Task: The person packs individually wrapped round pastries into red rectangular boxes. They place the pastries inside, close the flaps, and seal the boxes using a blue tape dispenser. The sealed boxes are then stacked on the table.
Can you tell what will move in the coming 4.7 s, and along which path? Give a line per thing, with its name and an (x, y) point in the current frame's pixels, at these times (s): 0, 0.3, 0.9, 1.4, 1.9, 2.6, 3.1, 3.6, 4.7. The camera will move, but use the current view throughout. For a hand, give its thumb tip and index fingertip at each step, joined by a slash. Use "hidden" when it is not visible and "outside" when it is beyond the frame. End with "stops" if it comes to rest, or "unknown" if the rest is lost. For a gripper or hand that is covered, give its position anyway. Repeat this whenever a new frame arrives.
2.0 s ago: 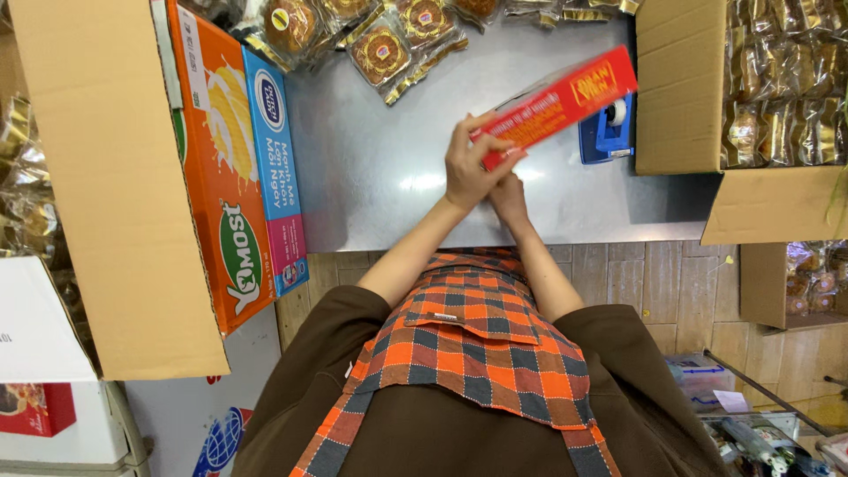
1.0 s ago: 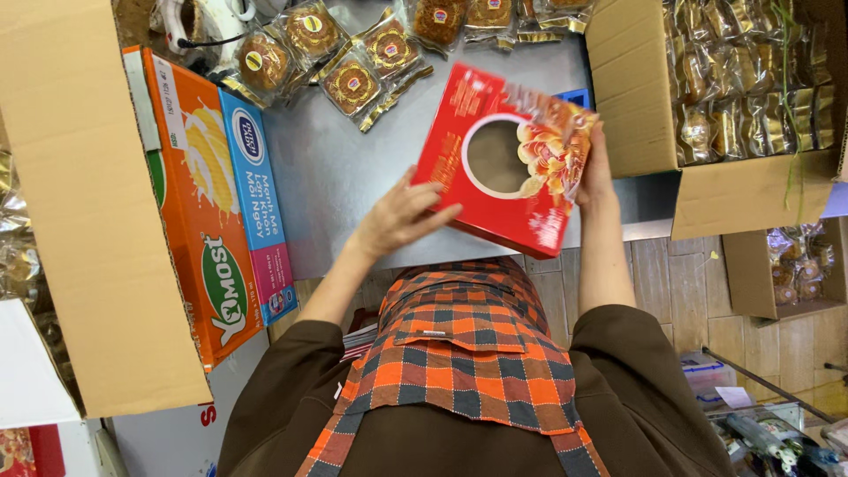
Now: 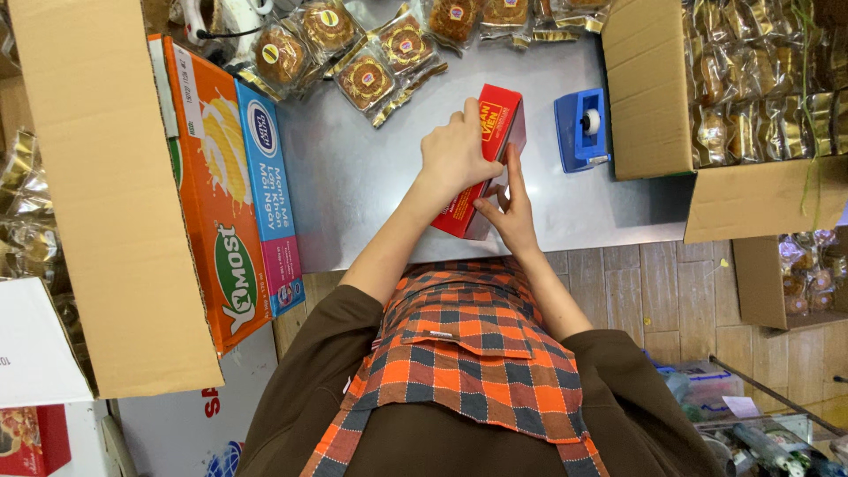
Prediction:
red mooncake box with round window: (482, 159) (491, 165) (495, 169) (473, 173) (483, 173) (477, 174) (479, 171) (490, 183) (439, 180)
wrapped brown pastry with pink label: (580, 5) (580, 5) (580, 5) (580, 5) (580, 5) outside (558, 70) (504, 196) (470, 193)
wrapped brown pastry with pink label: (505, 9) (505, 9) (505, 9) (505, 9) (505, 9) (505, 9) (505, 9) (505, 9) (481, 50)
left hand: (497, 166)/(469, 115) (497, 141)/(479, 128) (472, 189)/(458, 123) (474, 129)/(462, 99) (446, 83)/(436, 92) (436, 87)/(427, 100) (437, 85)/(428, 97) (457, 91)/(448, 102) (376, 107)/(375, 118)
right hand: (473, 203)/(512, 147) (495, 201)/(520, 151) (512, 193)/(524, 141) (487, 189)/(502, 144) (517, 261)/(526, 237) outside (568, 97)/(597, 98) (521, 227)/(519, 216) (504, 57)/(514, 69)

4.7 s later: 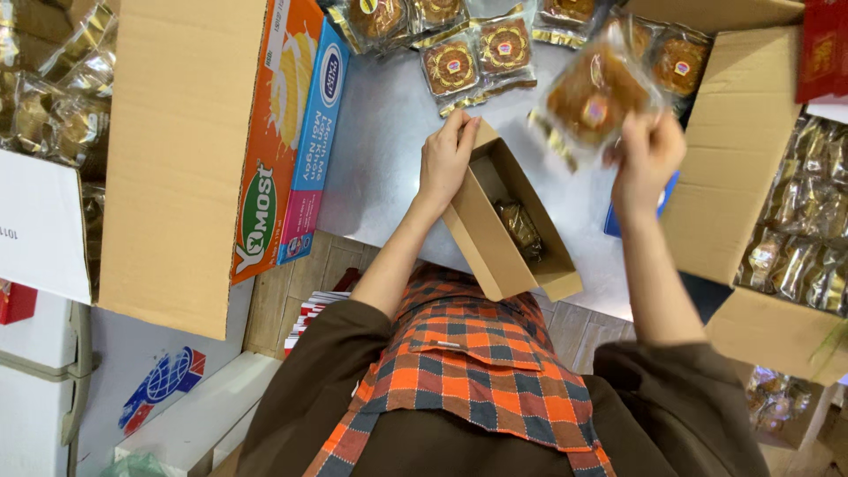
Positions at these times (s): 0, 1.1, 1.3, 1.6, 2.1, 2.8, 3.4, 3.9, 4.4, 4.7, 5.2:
red mooncake box with round window: (507, 215) (494, 238) (511, 215) (493, 225) (456, 198) (469, 194) (491, 227) (517, 237) (502, 225) (509, 231) (534, 227)
wrapped brown pastry with pink label: (596, 97) (503, 173) (490, 184) (490, 184) (490, 184) (490, 184) (490, 184) (490, 184) hidden hidden hidden
wrapped brown pastry with yellow label: (437, 7) hidden hidden hidden (461, 0) (471, 23) (515, 239) (547, 272) (560, 278) stops
left hand: (476, 118)/(468, 126) (480, 147)/(471, 121) (486, 185)/(471, 132) (474, 189)/(446, 140) (440, 165)/(407, 116) (441, 158)/(406, 108) (461, 184)/(437, 133) (494, 187)/(478, 142) (482, 174)/(472, 139) (492, 175)/(481, 150) (508, 168)/(502, 137)
right hand: (625, 122)/(628, 137) (467, 213)/(454, 190) (333, 225)/(315, 209) (367, 84)/(374, 74) (445, 5)/outside (465, 40)/outside (512, 250)/(524, 229) (546, 265)/(563, 230) outside outside outside

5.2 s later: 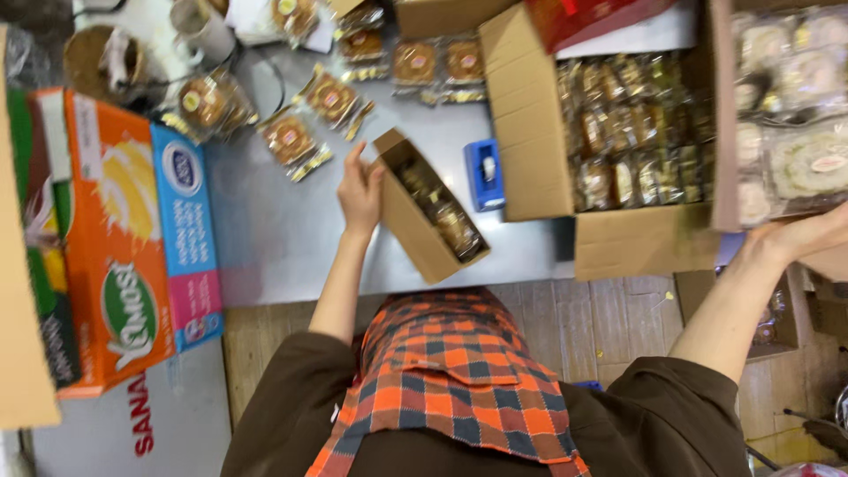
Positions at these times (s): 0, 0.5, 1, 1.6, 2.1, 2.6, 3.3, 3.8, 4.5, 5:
red mooncake box with round window: (427, 205) (435, 214) (419, 217) (416, 221) (424, 226) (408, 201) stops
wrapped white pastry: (811, 166) (420, 174) (406, 185) (411, 192) hidden hidden hidden hidden hidden hidden
left hand: (380, 166)/(361, 144) (388, 173)/(387, 139) (379, 175)/(366, 137) (331, 125)/(366, 122) (454, 204)/(424, 146) (423, 216)/(445, 174) (427, 217)/(439, 169) (438, 213)/(439, 166) (436, 212)/(434, 165) (434, 209)/(455, 189)
right hand: outside (415, 172)/(420, 154) (421, 209)/(413, 182) (441, 276)/(460, 240) (409, 296)/(434, 268) (472, 228)/(498, 196) (494, 204)/(502, 195) (499, 217)/(499, 216) (487, 230)/(489, 232) (459, 197)/(456, 207)

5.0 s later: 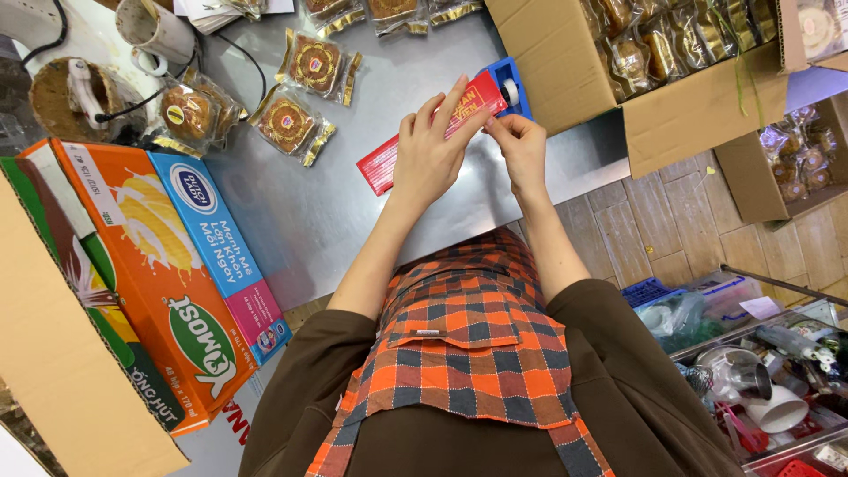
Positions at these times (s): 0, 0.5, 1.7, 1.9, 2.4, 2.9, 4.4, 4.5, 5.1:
red mooncake box with round window: (432, 134) (433, 134) (439, 131) (436, 127) (434, 133) (431, 136) outside outside hidden
left hand: (466, 135)/(487, 103) (477, 143)/(484, 110) (410, 178)/(397, 166) (407, 179)/(394, 171) (412, 186)/(401, 174) (417, 194)/(405, 173) (392, 192)/(363, 176) (401, 192)/(378, 174) (408, 204)/(390, 183)
right hand: (488, 119)/(486, 132) (483, 128)/(488, 144) (543, 149)/(548, 150) (530, 155)/(535, 157) (419, 175)/(420, 187) (432, 176)/(435, 189) outside outside (540, 11)/(555, 27)

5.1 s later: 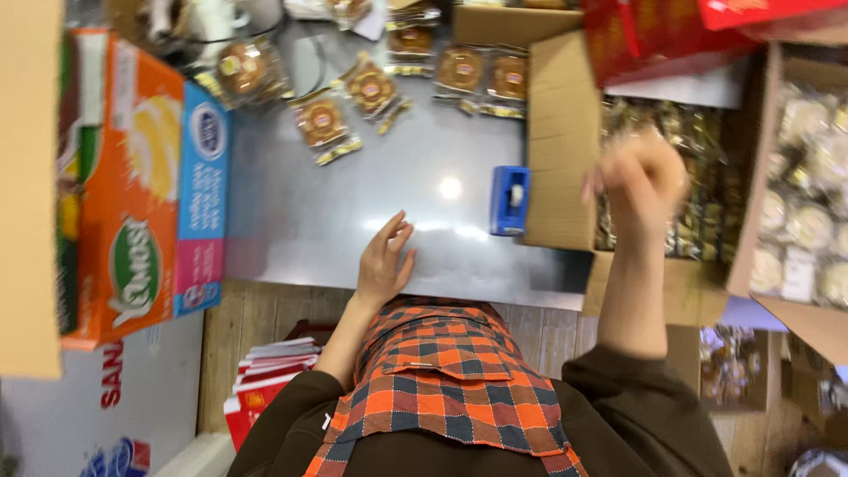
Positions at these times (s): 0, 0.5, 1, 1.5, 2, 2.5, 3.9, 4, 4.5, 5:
bundle of red mooncake boxes: hidden hidden hidden hidden outside outside outside outside (589, 230) (502, 189)
red mooncake box with moon picture: hidden hidden hidden hidden hidden hidden hidden hidden (698, 250) (532, 208)
thin yellow-green string: hidden hidden hidden hidden hidden hidden hidden hidden (574, 208) (493, 175)
left hand: (412, 249)/(408, 226) (410, 253)/(404, 230) (501, 284)/(513, 262) (740, 400)/(787, 397) outside outside outside (805, 301)/(803, 366) (573, 277)/(510, 266) (482, 222)/(429, 198)
right hand: (600, 163)/(604, 179) (457, 444)/(489, 445) (612, 456)/outside outside outside outside unknown

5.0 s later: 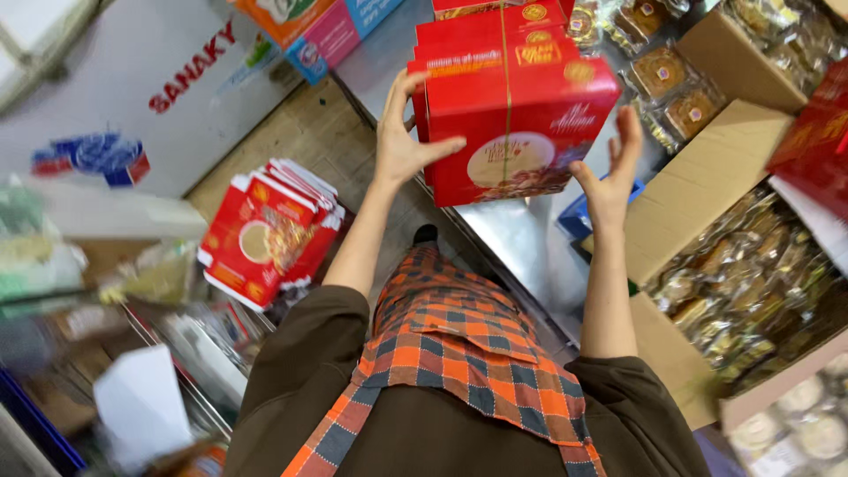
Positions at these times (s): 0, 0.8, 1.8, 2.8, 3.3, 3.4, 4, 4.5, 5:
bundle of red mooncake boxes: (504, 106) (475, 42) (475, 42) (489, 49) (486, 78) (485, 79) (388, 28) (394, 18) (394, 18)
red mooncake box with moon picture: (519, 133) (476, 10) (476, 10) (495, 24) (518, 81) (520, 86) (389, 2) (577, 89) (561, 141)
thin yellow-green string: (506, 93) (485, 41) hidden hidden hidden hidden hidden hidden hidden
left hand: (462, 139)/(425, 74) (459, 156)/(462, 109) (401, 205)/(396, 209) (437, 44)/(426, 8) (418, 69)/(412, 35) (419, 70)/(410, 37) (393, 48)/outside (490, 135)/(506, 55) (510, 153)/(538, 129)
right hand: (567, 160)/(621, 109) (494, 98)/(496, 72) (478, 82)/(485, 58) (459, 127)/(473, 63) (586, 116)/(570, 114) (549, 132)/(546, 130) (484, 86)/(479, 71) (616, 151)/(656, 88) (566, 182)/(589, 155)

